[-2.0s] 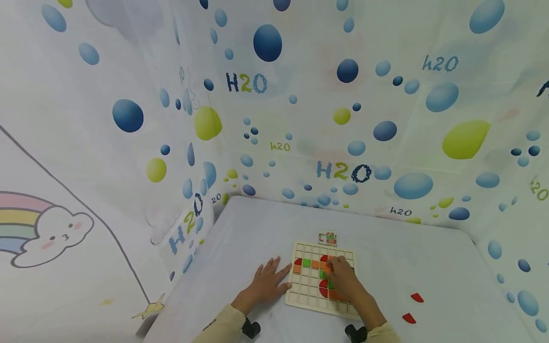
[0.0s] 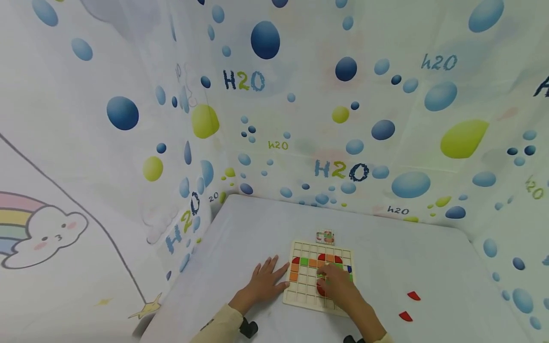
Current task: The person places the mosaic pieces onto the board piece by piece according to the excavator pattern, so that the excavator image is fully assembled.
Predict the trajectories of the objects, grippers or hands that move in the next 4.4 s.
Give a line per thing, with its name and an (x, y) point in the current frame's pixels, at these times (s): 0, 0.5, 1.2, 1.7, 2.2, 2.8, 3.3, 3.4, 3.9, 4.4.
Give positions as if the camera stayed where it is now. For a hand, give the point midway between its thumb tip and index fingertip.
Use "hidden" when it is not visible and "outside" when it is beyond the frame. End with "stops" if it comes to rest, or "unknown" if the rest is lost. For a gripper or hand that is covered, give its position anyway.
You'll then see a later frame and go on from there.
red quarter-circle mosaic tile: (405, 316) (400, 315) (395, 314) (379, 307) (371, 281) (322, 270) (291, 287) stops

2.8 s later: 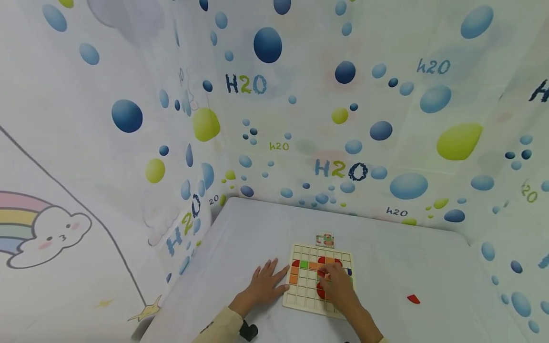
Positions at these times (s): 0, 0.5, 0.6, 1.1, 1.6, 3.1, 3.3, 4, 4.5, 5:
red quarter-circle mosaic tile: (322, 272) (291, 289) stops
red quarter-circle mosaic tile: (413, 299) (413, 299) (413, 299) (413, 299) (413, 299) (407, 299) (399, 298) (370, 294) (334, 288) (300, 291)
right hand: (312, 275) (282, 292) (281, 294) (282, 295) (282, 294) (399, 300) unknown

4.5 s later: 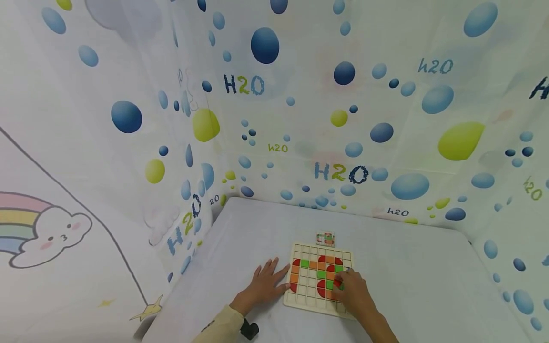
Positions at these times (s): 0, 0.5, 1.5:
red quarter-circle mosaic tile: (337, 283) (305, 287) (302, 287)
right hand: (327, 284) (295, 287) (294, 290)

